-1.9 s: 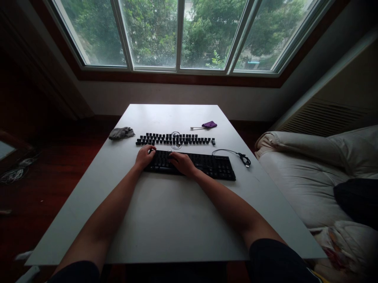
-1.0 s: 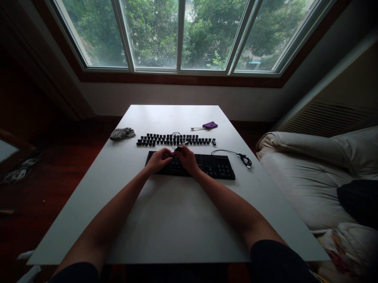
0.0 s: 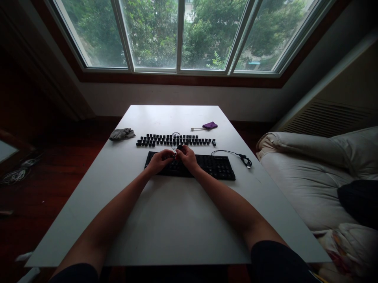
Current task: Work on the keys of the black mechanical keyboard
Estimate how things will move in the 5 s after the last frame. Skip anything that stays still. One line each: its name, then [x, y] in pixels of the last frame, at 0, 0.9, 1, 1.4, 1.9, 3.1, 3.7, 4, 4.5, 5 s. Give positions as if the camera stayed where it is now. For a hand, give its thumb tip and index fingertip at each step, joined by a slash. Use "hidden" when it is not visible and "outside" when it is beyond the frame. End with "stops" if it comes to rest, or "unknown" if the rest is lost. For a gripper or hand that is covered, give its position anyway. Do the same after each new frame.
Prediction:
wire keycap puller: [180, 148] [180, 148] [181, 149] [181, 149] [181, 148] [171, 154] [173, 154] [174, 153] [180, 148] [182, 146]
black keycap: [174, 156] [154, 143] [154, 143] hidden hidden hidden hidden hidden hidden hidden
left hand: [173, 159]/[174, 154] [156, 145]/[157, 142] [157, 144]/[158, 142] [160, 145]/[159, 144] [159, 144]/[158, 142] [169, 154]/[171, 153] [168, 161]/[172, 160] [169, 162]/[172, 161] [171, 160]/[174, 157] [173, 158]/[177, 154]
right hand: [177, 150]/[179, 152] [177, 151]/[179, 152] [177, 151]/[179, 152] [178, 151]/[180, 152] [178, 151]/[180, 152] [171, 160]/[170, 159] [173, 158]/[173, 158] [174, 156]/[174, 157] [177, 151]/[178, 152] [179, 149]/[181, 152]

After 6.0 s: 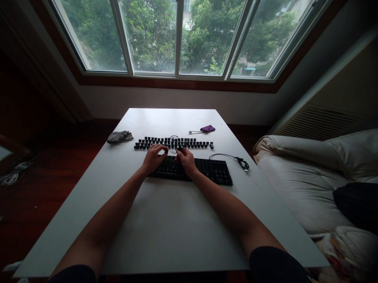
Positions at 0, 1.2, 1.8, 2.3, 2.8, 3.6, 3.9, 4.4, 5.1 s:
wire keycap puller: [180, 150] [181, 150] [181, 149] [181, 149] [181, 149] [176, 151] [174, 151] [170, 156] [178, 150]
left hand: [166, 154]/[168, 151] [159, 149]/[160, 147] [160, 149]/[161, 148] [160, 149]/[163, 148] [162, 149]/[164, 148] [167, 178]/[171, 160] [165, 177]/[168, 159] [165, 176]/[168, 158] [167, 171]/[168, 160]
right hand: [177, 151]/[179, 154] [178, 152]/[180, 155] [178, 151]/[180, 155] [178, 152]/[180, 155] [178, 152]/[180, 155] [176, 153]/[177, 156] [174, 154]/[174, 155] [170, 163]/[170, 162] [177, 152]/[179, 153]

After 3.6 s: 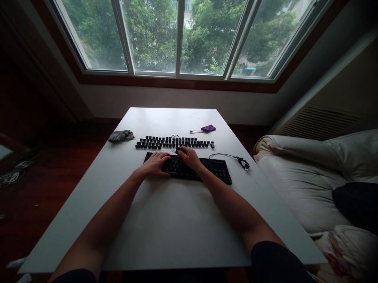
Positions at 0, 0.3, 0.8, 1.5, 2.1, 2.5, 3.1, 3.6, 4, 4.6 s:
wire keycap puller: [178, 150] [176, 151] [172, 155] [180, 149] [178, 150] [179, 149] [179, 150] [180, 150] stops
black keycap: hidden hidden hidden [176, 157] [173, 157] [174, 157] [175, 158] [175, 157] [163, 147] [164, 146]
left hand: [169, 177]/[173, 159] [167, 175]/[170, 158] [167, 175]/[170, 158] [170, 170]/[170, 159] [171, 161]/[173, 158] [171, 161]/[174, 155] [173, 163]/[176, 158] [174, 163]/[176, 159] [164, 149]/[166, 146] [165, 148]/[165, 146]
right hand: [178, 152]/[179, 155] [177, 154]/[176, 154] [172, 162]/[172, 161] [179, 151]/[181, 152] stops

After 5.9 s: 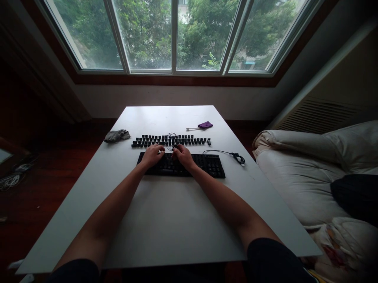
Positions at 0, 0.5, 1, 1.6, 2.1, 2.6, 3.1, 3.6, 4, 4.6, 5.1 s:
wire keycap puller: [175, 147] [171, 151] [171, 152] [170, 155] [178, 144] [175, 147] stops
black keycap: hidden hidden hidden hidden [172, 153] [170, 155] [170, 155] [171, 154] [171, 154] [160, 149] [163, 145]
left hand: [164, 152]/[165, 152] [168, 165]/[170, 161] [168, 170]/[170, 162] [168, 169]/[168, 161] [168, 169]/[167, 161] [168, 161]/[168, 157] [169, 159]/[171, 155] [170, 159]/[173, 154] [170, 160]/[173, 156] [161, 150]/[162, 147] [165, 147]/[166, 145]
right hand: [173, 149]/[175, 150] [172, 155]/[173, 155] [172, 159]/[173, 159] [170, 159]/[172, 160] [176, 148]/[177, 150] [172, 151]/[174, 151] [172, 150]/[175, 152] [172, 149]/[176, 152] [173, 150]/[176, 152] stops

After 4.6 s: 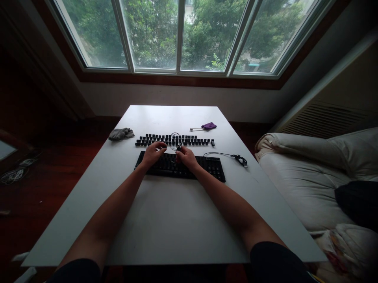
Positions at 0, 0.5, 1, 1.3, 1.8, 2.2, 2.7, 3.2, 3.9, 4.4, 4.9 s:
wire keycap puller: [179, 149] [179, 149] [180, 148] [180, 148] [176, 151] [173, 154] [172, 155] [180, 147] stops
left hand: [165, 149]/[166, 147] [169, 146]/[170, 144] [168, 146]/[169, 144] [168, 147]/[168, 145] [170, 159]/[172, 156] [169, 159]/[171, 156] [167, 158]/[168, 156] [167, 156]/[169, 155] [174, 156]/[176, 152] [175, 155]/[177, 152] [175, 158]/[178, 154]
right hand: [175, 151]/[178, 153] [176, 152]/[178, 154] [176, 152]/[178, 154] [176, 151]/[179, 154] [176, 153]/[178, 156] [174, 161]/[175, 161] [173, 161]/[176, 161] [178, 151]/[180, 151] stops

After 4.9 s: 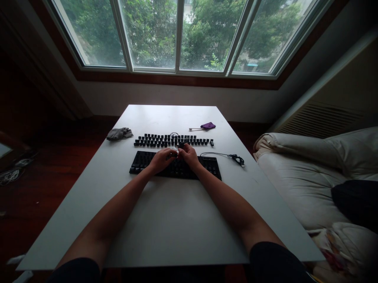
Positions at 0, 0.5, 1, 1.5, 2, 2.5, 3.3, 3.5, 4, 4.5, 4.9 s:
wire keycap puller: [181, 146] [183, 146] [183, 146] [183, 146] [183, 146] [183, 146] [176, 152] [174, 154] [174, 155] [184, 146] [185, 145]
black keycap: [175, 153] [164, 147] [170, 143] [169, 144] [169, 145] [169, 145] hidden hidden hidden hidden hidden
left hand: [175, 158]/[178, 154] [166, 148]/[167, 145] [171, 146]/[173, 143] [170, 146]/[171, 145] [169, 147]/[170, 144] [169, 147]/[170, 144] [170, 157]/[171, 156] [170, 157]/[170, 157] [170, 157]/[169, 157] [169, 157]/[169, 157] [176, 155]/[178, 152]
right hand: [179, 149]/[183, 151] [179, 149]/[183, 151] [180, 149]/[183, 150] [180, 149]/[182, 150] [180, 150]/[183, 150] [180, 149]/[182, 150] [175, 155]/[178, 157] [174, 160]/[177, 161] [175, 159]/[176, 160] [183, 147]/[185, 149] [185, 145]/[186, 146]

